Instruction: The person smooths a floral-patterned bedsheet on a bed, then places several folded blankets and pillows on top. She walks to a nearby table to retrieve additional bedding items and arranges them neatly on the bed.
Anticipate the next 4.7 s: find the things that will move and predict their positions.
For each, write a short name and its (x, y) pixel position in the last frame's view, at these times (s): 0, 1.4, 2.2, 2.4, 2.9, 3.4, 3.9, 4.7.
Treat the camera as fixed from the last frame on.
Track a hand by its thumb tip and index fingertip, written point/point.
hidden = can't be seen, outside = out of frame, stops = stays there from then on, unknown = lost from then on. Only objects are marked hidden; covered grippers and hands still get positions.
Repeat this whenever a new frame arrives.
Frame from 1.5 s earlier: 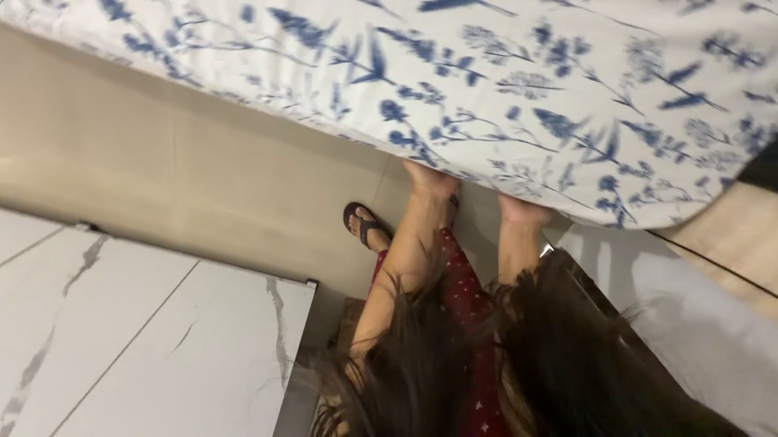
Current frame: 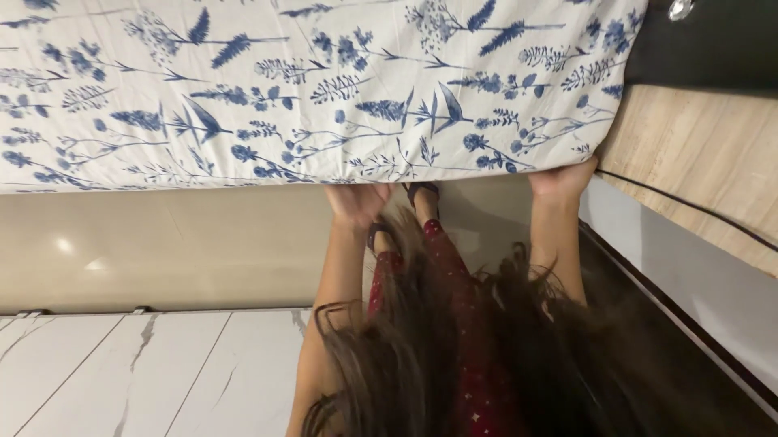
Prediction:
left hand: (319, 159)/(373, 134) outside (16, 74)/outside outside outside outside outside outside
right hand: (590, 127)/(571, 96) outside outside outside outside outside outside outside

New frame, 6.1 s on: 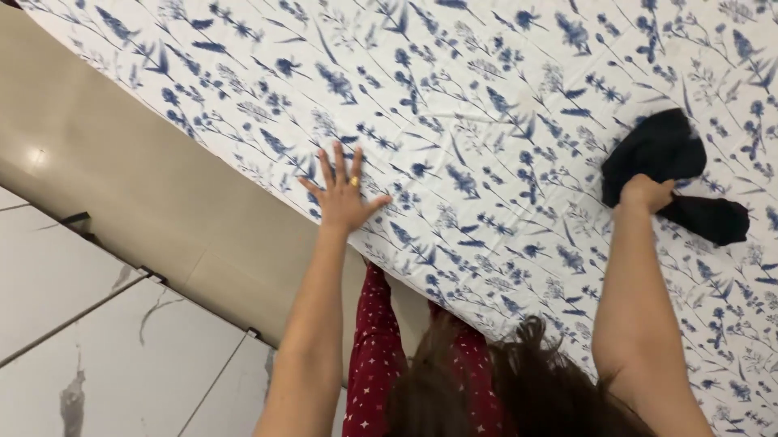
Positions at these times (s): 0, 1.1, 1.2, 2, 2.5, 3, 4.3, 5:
black cloth garment: (666, 168) outside outside outside (274, 96) hidden outside outside
left hand: (393, 201)/(359, 149) (376, 156)/(332, 95) (377, 140)/(328, 62) (374, 115)/(325, 48) (379, 114)/(327, 43) (421, 116)/(363, 48) outside outside

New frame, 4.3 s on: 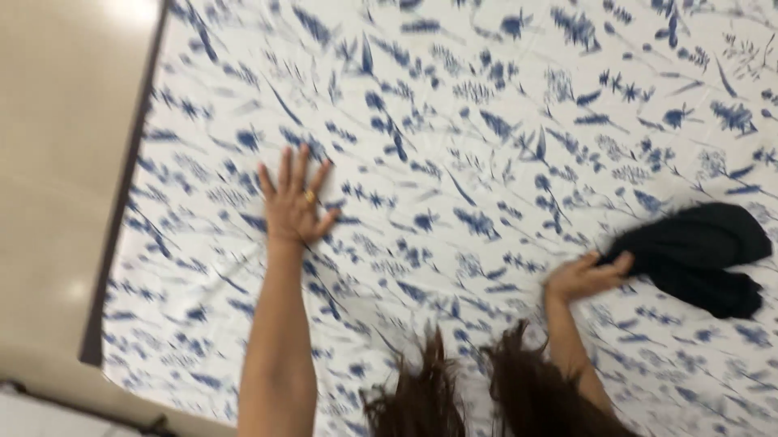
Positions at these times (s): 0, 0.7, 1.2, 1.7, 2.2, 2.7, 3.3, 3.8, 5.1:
black cloth garment: (693, 255) (66, 161) outside outside (172, 38) (445, 152) (435, 271) (412, 416) outside
left hand: (344, 209)/(331, 164) (309, 173)/(295, 127) (309, 177)/(297, 132) (300, 176)/(290, 133) (314, 192)/(305, 151) (320, 223)/(309, 182) (295, 346)/(261, 326) outside outside
right hand: (606, 258)/(635, 262) (181, 191)/(142, 191) outside unknown

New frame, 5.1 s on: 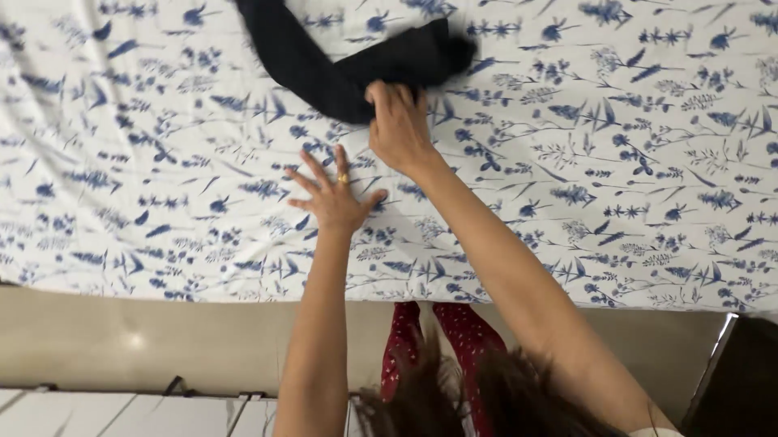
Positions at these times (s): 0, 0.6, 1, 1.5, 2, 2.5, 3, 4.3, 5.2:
black cloth garment: (350, 75) outside outside outside outside outside outside outside outside
left hand: (382, 195)/(336, 150) (528, 91)/(486, 36) outside outside outside outside outside outside outside
right hand: (375, 120)/(366, 98) (533, 39)/(530, 31) (777, 28)/outside outside outside outside outside outside outside

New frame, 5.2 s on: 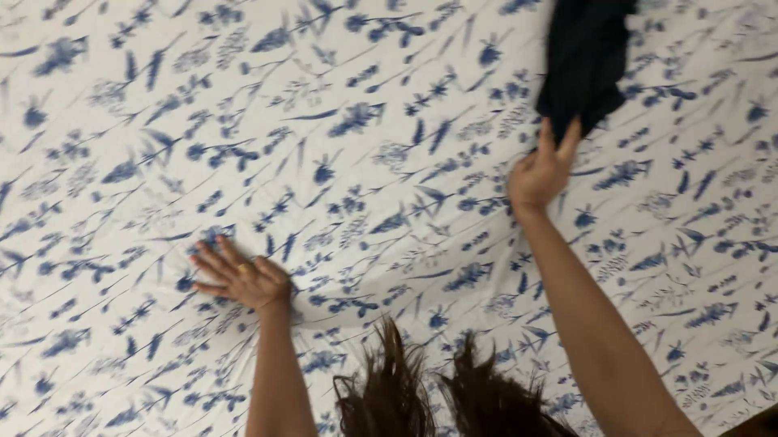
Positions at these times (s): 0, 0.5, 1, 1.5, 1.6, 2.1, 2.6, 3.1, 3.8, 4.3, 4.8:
black cloth garment: (586, 61) (561, 88) (552, 89) (446, 147) (369, 225) (697, 178) (757, 310) outside outside (750, 126) (453, 284)
left hand: (252, 254)/(215, 236) (250, 250)/(203, 240) (490, 312)/(462, 287) (471, 310)/(450, 285) (469, 307)/(447, 284) (471, 302)/(444, 273) (523, 403)/(475, 357) outside/(513, 433) (574, 309)/(575, 233) (576, 260)/(537, 212) (609, 280)/(531, 226)
right hand: (540, 156)/(546, 117) (520, 150)/(527, 116) (516, 144)/(523, 108) (419, 221)/(414, 204) (394, 283)/(379, 274) (677, 232)/(670, 216) (777, 317)/outside (449, 434)/(435, 427) outside (679, 227)/(703, 199) (506, 255)/(493, 252)

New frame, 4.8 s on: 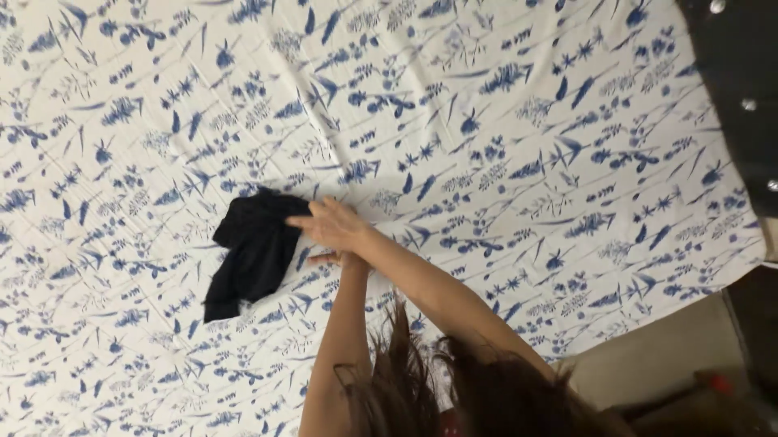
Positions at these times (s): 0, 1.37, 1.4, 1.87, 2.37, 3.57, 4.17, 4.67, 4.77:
black cloth garment: (255, 249) (581, 358) (565, 379) outside hidden outside outside outside outside
left hand: (401, 256)/(345, 204) (386, 401)/(388, 340) (387, 409)/(389, 353) outside/(321, 401) outside outside outside outside outside
right hand: (315, 228)/(309, 225) (534, 364)/(535, 363) (528, 381)/(533, 373) outside outside outside outside outside outside

